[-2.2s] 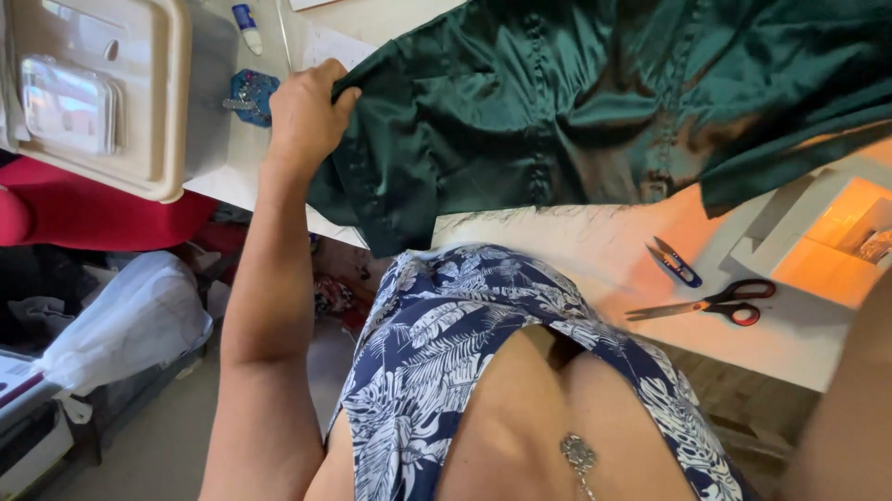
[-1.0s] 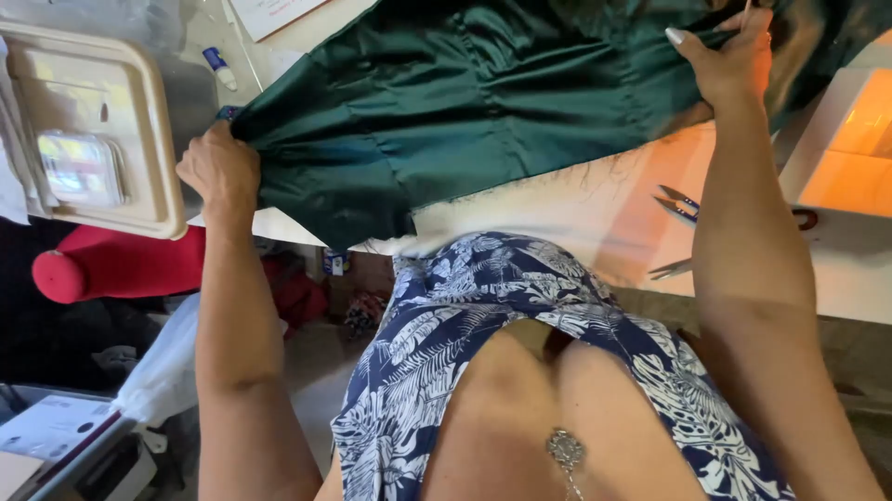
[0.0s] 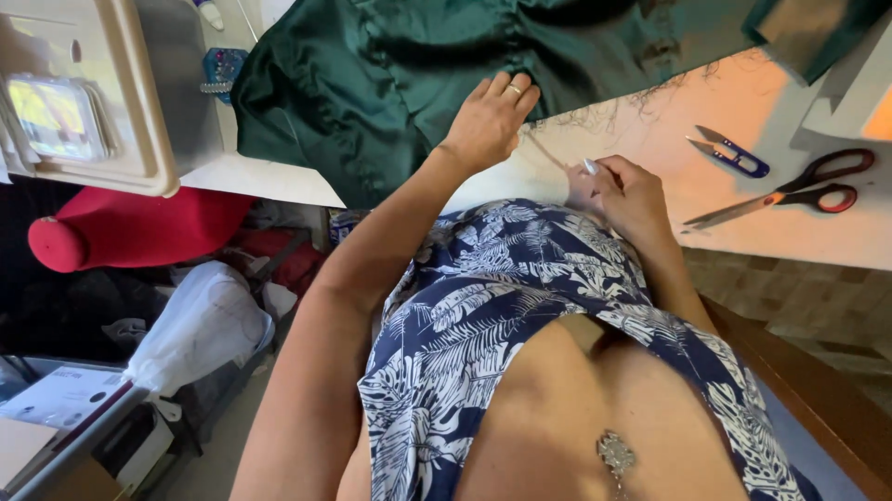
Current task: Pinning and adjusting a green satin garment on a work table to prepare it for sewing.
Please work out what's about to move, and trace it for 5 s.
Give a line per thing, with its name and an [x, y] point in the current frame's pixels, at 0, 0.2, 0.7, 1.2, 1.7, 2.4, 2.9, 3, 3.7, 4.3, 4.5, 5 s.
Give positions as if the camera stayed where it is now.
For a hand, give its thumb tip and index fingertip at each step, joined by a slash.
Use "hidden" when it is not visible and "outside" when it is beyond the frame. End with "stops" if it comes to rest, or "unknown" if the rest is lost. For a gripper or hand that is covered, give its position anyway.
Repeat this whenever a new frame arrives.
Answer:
green satin garment: [537, 42] [539, 42] [592, 24] [645, 12] [635, 0] [604, 14] [604, 19] [602, 22] [596, 21] stops
white plastic boning strip: hidden hidden [608, 79] [624, 83] [625, 90] [710, 33] [662, 100] [659, 91] [652, 90] [650, 91] [648, 92] [644, 97]
left hand: [514, 128]/[534, 93] [508, 117]/[532, 94] [522, 86]/[528, 98] [600, 147]/[584, 44] [518, 86]/[541, 95] [563, 118]/[576, 103] [576, 123]/[589, 106] stops
right hand: [599, 171]/[587, 171] [593, 170]/[588, 167] [574, 134]/[598, 98] [608, 104]/[621, 130] [605, 118]/[623, 124] [705, 62]/[678, 57] [691, 96]/[696, 95] [688, 87]/[696, 83] [682, 84]/[699, 84] [676, 87]/[699, 86] [671, 88]/[691, 84] [668, 92]/[687, 88]

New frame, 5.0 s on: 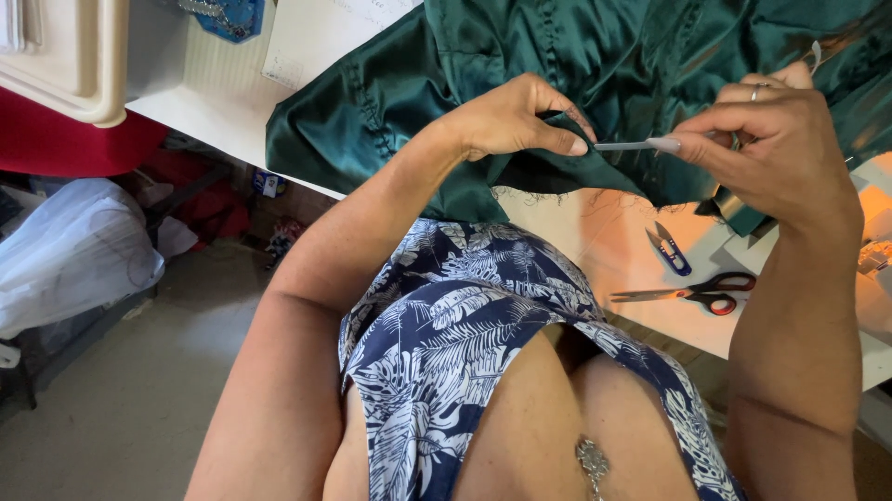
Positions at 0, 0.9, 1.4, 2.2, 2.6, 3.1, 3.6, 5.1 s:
green satin garment: [613, 74] [615, 75] [620, 76] [608, 67] [615, 67] [612, 69] [623, 67] [633, 74]
white plastic boning strip: [641, 145] [626, 148] [656, 164] hidden hidden [559, 185] [593, 196] hidden
left hand: [584, 154]/[594, 142] [590, 156]/[598, 148] [594, 171]/[599, 163] [546, 170]/[552, 159] [558, 165]/[573, 153] [562, 172]/[574, 157] [564, 175]/[577, 162] [540, 111]/[561, 96]
right hand: [662, 143]/[676, 144] [636, 152]/[657, 147] [695, 166]/[695, 171] [565, 237]/[562, 254] [568, 203]/[552, 229] [568, 192]/[554, 218] [588, 196]/[563, 198] [565, 162]/[552, 179]

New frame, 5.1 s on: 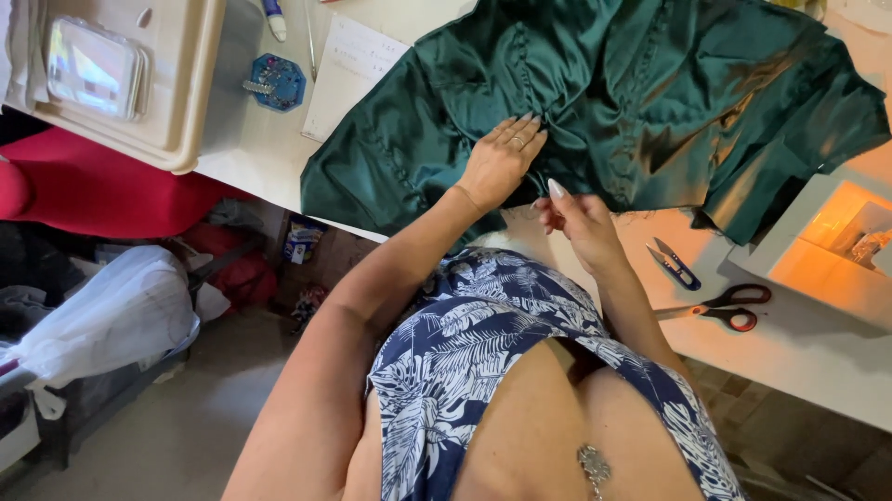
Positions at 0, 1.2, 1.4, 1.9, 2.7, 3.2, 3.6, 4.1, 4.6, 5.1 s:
green satin garment: [606, 109] [605, 100] [609, 97] [609, 100] [614, 109] [631, 96] [629, 97] [620, 108] [612, 90] [609, 86]
left hand: [529, 147]/[546, 132] [540, 125]/[541, 125] [540, 130]/[541, 131] [538, 130]/[540, 128] [529, 119]/[519, 61] outside/[534, 0] [540, 5]/[523, 22] [529, 22]/[523, 28] [530, 27]/[525, 31] [532, 36]/[525, 32]
right hand: [553, 187]/[544, 203] [546, 186]/[538, 206] [551, 178]/[547, 210] [543, 179]/[538, 222] [552, 188]/[556, 201] [554, 166]/[552, 167] [549, 150]/[543, 153] [573, 224]/[558, 212] [544, 145]/[573, 175] [544, 129]/[562, 153]

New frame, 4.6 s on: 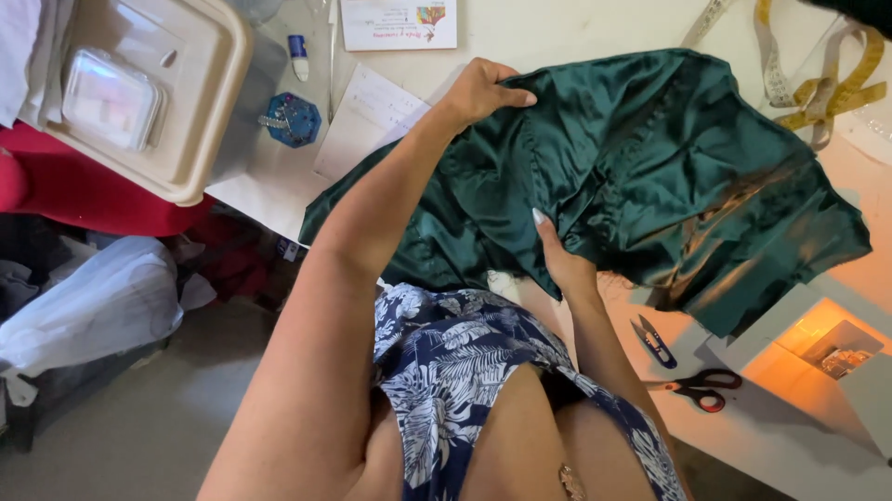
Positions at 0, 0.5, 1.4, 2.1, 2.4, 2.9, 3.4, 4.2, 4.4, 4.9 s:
green satin garment: [606, 170] [604, 165] [610, 163] [616, 160] [616, 155] [617, 156] [615, 155] [619, 152] stops
left hand: [536, 99]/[531, 100] [537, 106]/[532, 100] [535, 123]/[518, 114] [533, 78]/[522, 83] [532, 85]/[522, 90] [532, 95]/[525, 90] [532, 99]/[517, 99] stops
right hand: [535, 215]/[562, 238] [537, 200]/[554, 215] [531, 182]/[547, 203] [548, 190]/[569, 216] [547, 188]/[570, 221] [548, 195]/[573, 221] [543, 174]/[555, 199] [551, 200]/[561, 220] [550, 191]/[557, 215] [546, 182]/[557, 194]

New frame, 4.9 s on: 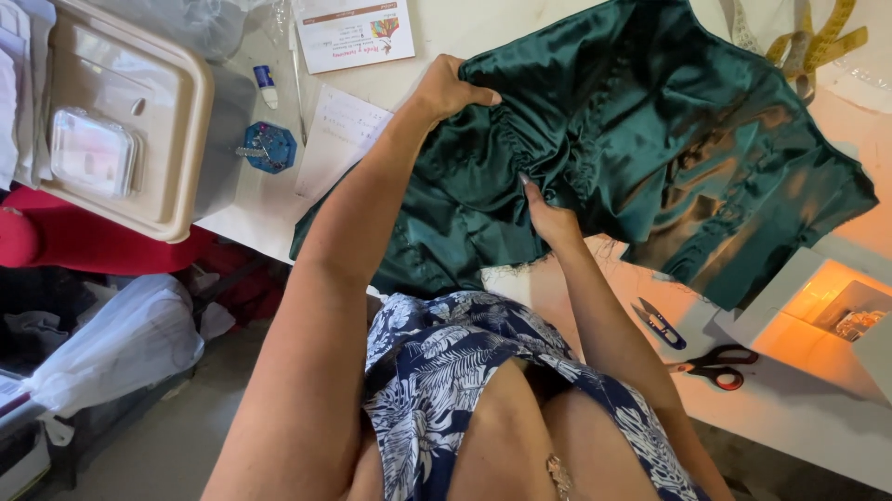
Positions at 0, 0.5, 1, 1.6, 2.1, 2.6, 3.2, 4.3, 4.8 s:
green satin garment: [592, 134] [594, 134] [590, 130] [599, 134] [607, 148] [596, 146] [583, 140] [587, 134] [596, 125]
left hand: [499, 101]/[486, 96] [496, 75]/[488, 77] [496, 76]/[487, 77] [497, 73]/[480, 78] [513, 132]/[515, 101] [533, 209]/[545, 199] [522, 192]/[530, 185] [519, 197]/[530, 186] [484, 43]/[461, 44]
right hand: [524, 178]/[540, 188] [529, 183]/[553, 205] [519, 175]/[536, 192] [549, 228]/[573, 214] [544, 259]/[545, 264] [543, 221]/[545, 233] [536, 207]/[544, 206] [529, 204]/[532, 206] [524, 209]/[522, 200]

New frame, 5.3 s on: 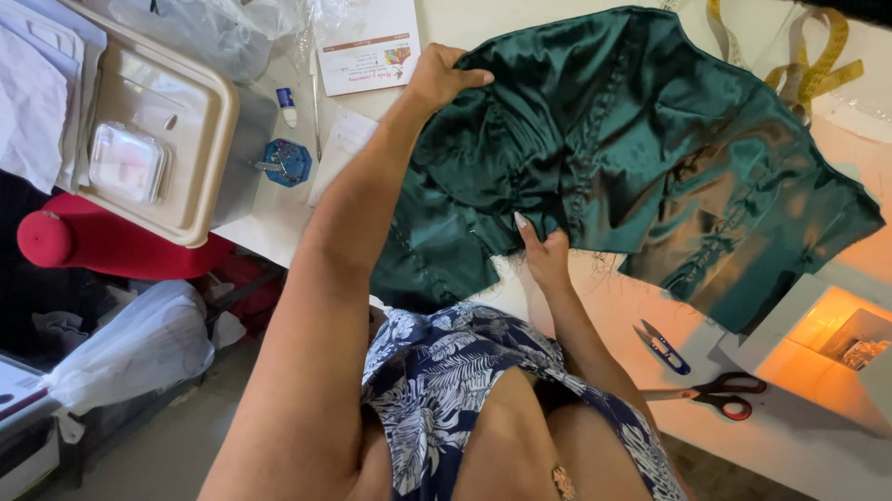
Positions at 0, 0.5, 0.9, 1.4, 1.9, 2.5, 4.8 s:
green satin garment: [592, 146] [596, 156] [602, 150] [604, 151] [600, 139] [599, 138] [561, 200]
left hand: [493, 78]/[455, 80] [497, 65]/[489, 48] [495, 64]/[486, 48] [531, 230]/[541, 189] [515, 193]/[530, 160] [508, 182]/[526, 167] [214, 170]/[199, 157]
right hand: [519, 218]/[516, 220] [523, 238]/[528, 241] [540, 207]/[556, 233] [531, 200]/[540, 220] [522, 183]/[536, 218] [515, 185]/[528, 212] unknown

